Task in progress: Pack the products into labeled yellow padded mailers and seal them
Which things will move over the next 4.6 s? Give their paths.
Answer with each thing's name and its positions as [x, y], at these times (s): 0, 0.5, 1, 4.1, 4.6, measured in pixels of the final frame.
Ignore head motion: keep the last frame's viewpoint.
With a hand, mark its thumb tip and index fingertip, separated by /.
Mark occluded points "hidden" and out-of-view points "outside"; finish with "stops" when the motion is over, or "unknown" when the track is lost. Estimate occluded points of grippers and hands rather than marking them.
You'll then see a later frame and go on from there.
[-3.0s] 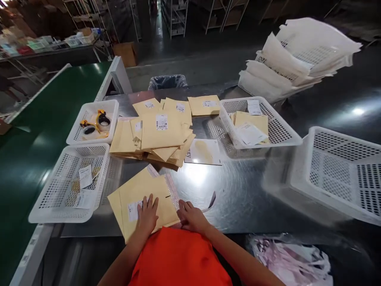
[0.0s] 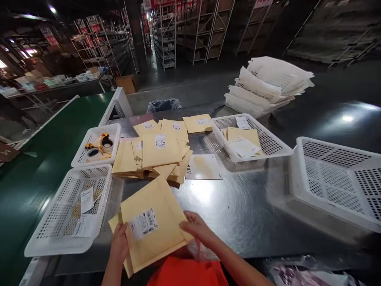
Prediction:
labeled yellow padded mailer: [155, 222] [161, 144] stops
labeled yellow padded mailer: [116, 224] [142, 225] [141, 221] [152, 228] [153, 229]
peel-off adhesive liner strip: hidden [164, 204] [162, 206] hidden [220, 232]
left hand: [127, 220]/[126, 221] [143, 231]/[142, 229] [144, 232]/[145, 232] [158, 247]/[162, 222] [162, 245]/[167, 220]
right hand: [181, 222]/[185, 225] [199, 168]/[201, 171] [216, 179]/[223, 178] unknown

